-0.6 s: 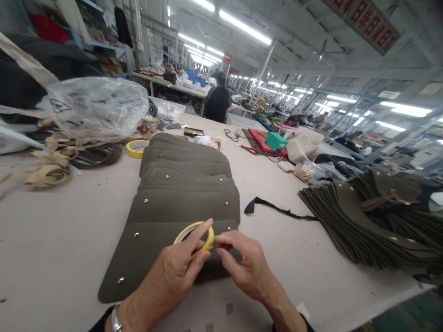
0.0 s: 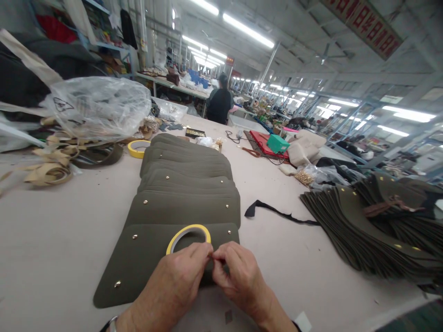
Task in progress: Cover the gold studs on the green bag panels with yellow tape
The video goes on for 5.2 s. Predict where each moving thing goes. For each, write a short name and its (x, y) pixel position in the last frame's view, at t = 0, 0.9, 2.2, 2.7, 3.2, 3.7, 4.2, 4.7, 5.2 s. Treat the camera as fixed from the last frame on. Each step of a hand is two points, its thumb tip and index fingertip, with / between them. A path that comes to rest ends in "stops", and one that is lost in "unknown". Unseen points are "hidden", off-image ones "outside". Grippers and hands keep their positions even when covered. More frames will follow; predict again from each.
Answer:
yellow tape roll: (189, 245) (201, 241) (196, 245) (196, 245) (203, 234) (202, 235) (202, 234) (199, 226) (186, 226)
green bag panel: (183, 207) (183, 207) (183, 207) (183, 207) (183, 207) (183, 207) (183, 207) (180, 215) (180, 218)
left hand: (205, 259)/(212, 262) (210, 266)/(213, 268) (211, 257)/(217, 233) (211, 260)/(216, 267) (215, 254)/(218, 259) (213, 257)/(215, 258) (213, 255)/(215, 258) (209, 245)/(215, 246) (199, 240)/(205, 235)
right hand: (220, 259)/(213, 264) (230, 232)/(227, 236) (229, 256)/(220, 251) (229, 262)/(221, 267) (234, 231)/(233, 236) (229, 231)/(225, 237) (231, 234)/(227, 238) (231, 232)/(225, 235) (235, 236)/(225, 239)

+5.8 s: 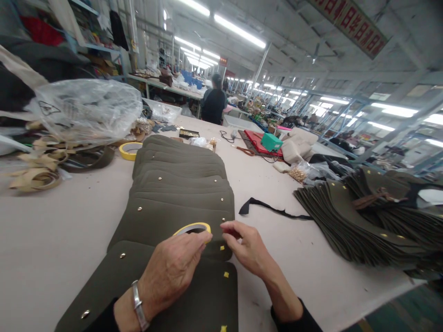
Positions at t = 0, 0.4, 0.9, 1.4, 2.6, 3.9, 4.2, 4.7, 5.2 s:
yellow tape roll: (192, 236) (189, 231) (189, 231) (201, 222) (196, 228) (200, 229) (200, 230) (201, 218) (195, 221)
green bag panel: (173, 229) (173, 229) (173, 229) (173, 229) (170, 231) (164, 234) stops
left hand: (202, 246)/(212, 236) (204, 247)/(211, 229) (205, 247)/(212, 238) (220, 234)/(221, 238) (207, 243)/(210, 246) (212, 243)/(220, 226) (212, 245)/(220, 235) (216, 232)/(218, 236) (207, 235)/(210, 240)
right hand: (228, 238)/(219, 234) (217, 249)/(207, 242) (218, 245)/(211, 249) (224, 228)/(223, 233) (224, 220)/(220, 224) (224, 242)/(214, 242) (227, 244)/(219, 249) (229, 223)/(229, 228) (228, 230)/(229, 236)

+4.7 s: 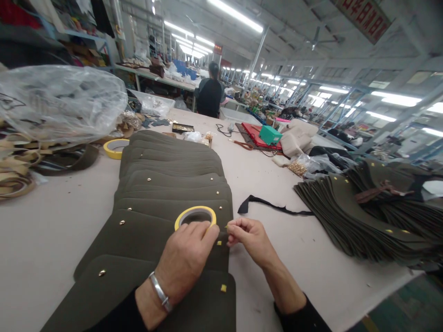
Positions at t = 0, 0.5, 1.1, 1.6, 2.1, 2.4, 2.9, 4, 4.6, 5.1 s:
green bag panel: (171, 215) (171, 215) (171, 215) (164, 220) (165, 225) (165, 225) (165, 225) (165, 225) (160, 228) (153, 233)
left hand: (212, 239)/(215, 243) (203, 240)/(207, 245) (203, 240)/(206, 244) (201, 233)/(205, 237) (207, 240)/(217, 219) (212, 246)/(219, 227) (214, 237)/(215, 241) (205, 238)/(208, 240) (203, 230)/(207, 233) (212, 239)/(218, 218)
right hand: (226, 227)/(227, 232) (226, 233)/(227, 239) (226, 231)/(222, 224) (223, 234)/(221, 239) (226, 237)/(218, 233) (223, 246)/(213, 247) (223, 235)/(219, 240) (228, 216)/(227, 209) (221, 232)/(219, 234) (221, 238)/(213, 237)

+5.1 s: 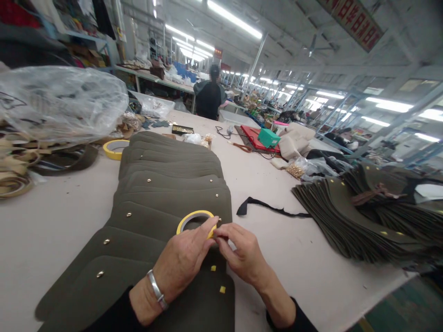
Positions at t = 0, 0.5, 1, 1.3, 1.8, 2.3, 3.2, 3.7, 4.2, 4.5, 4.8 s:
yellow tape roll: (197, 226) (194, 230) (195, 230) (194, 229) (195, 229) (184, 218) (196, 224) (200, 218) (194, 227) (193, 228) (187, 226)
green bag panel: (172, 208) (172, 208) (172, 208) (172, 208) (172, 208) (167, 219) (162, 226) stops
left hand: (212, 240)/(217, 220) (212, 242)/(214, 247) (206, 246)/(210, 249) (207, 247)/(210, 250) (208, 245)/(210, 248) (201, 224)/(203, 227) (209, 238)/(215, 225) (214, 234)/(217, 238) (207, 243)/(210, 247) (206, 243)/(209, 248) (200, 236)/(204, 240)
right hand: (220, 239)/(212, 238) (223, 241)/(219, 246) (223, 220)/(221, 226) (222, 221)/(219, 227) (227, 216)/(224, 216) (221, 224)/(219, 227) (220, 237)/(213, 241) (224, 219)/(223, 223) (220, 215)/(218, 220) (222, 213)/(222, 205) (221, 218)/(218, 220)

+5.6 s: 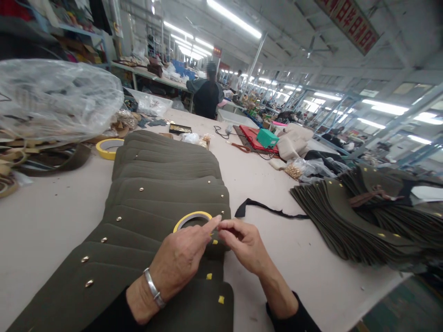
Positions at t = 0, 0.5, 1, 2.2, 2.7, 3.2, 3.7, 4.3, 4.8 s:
yellow tape roll: (193, 227) (199, 229) (195, 221) (191, 224) (190, 222) (195, 221) (202, 229) (203, 223) (198, 227)
green bag panel: (167, 210) (167, 210) (167, 210) (167, 220) (166, 221) (166, 223) (163, 226) stops
left hand: (208, 238)/(218, 222) (210, 243)/(217, 233) (214, 233)/(216, 237) (206, 236)/(208, 241) (206, 235)/(208, 240) (209, 233)/(217, 228) (217, 244)/(224, 223) (219, 238)/(219, 244) (210, 244)/(212, 248)
right hand: (224, 231)/(217, 228) (223, 242)/(215, 247) (222, 229)/(220, 233) (228, 238)/(224, 243) (228, 240)/(223, 244) (226, 247)/(225, 256) (225, 244)/(217, 247) (228, 223)/(228, 227) (225, 224)/(222, 228)

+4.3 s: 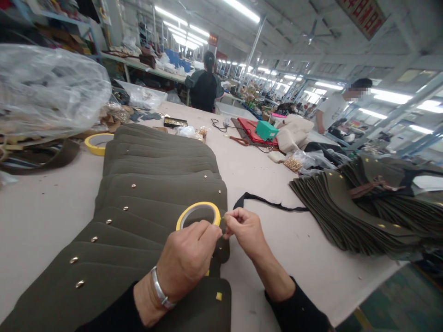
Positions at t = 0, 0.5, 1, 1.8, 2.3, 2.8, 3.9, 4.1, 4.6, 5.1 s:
yellow tape roll: (198, 219) (195, 223) (190, 224) (194, 222) (197, 222) (201, 212) (192, 214) (192, 213) (194, 211) (196, 214)
green bag panel: (170, 196) (170, 196) (170, 196) (170, 196) (170, 196) (170, 196) (168, 201) (169, 202) stops
left hand: (214, 234)/(215, 240) (206, 240)/(209, 244) (202, 237)/(206, 242) (207, 231)/(216, 224) (210, 235)/(217, 225) (216, 224)/(218, 230) (204, 227)/(207, 231) (207, 225)/(208, 228) (207, 223)/(214, 220) (210, 225)/(216, 213)
right hand: (225, 219)/(225, 223) (222, 219)/(219, 223) (225, 219)/(221, 219) (222, 230)/(217, 232) (220, 233)/(214, 238) (224, 217)/(224, 220) (225, 218)/(221, 222) (221, 217)/(217, 219) (224, 222)/(220, 227) (219, 225)/(212, 228)

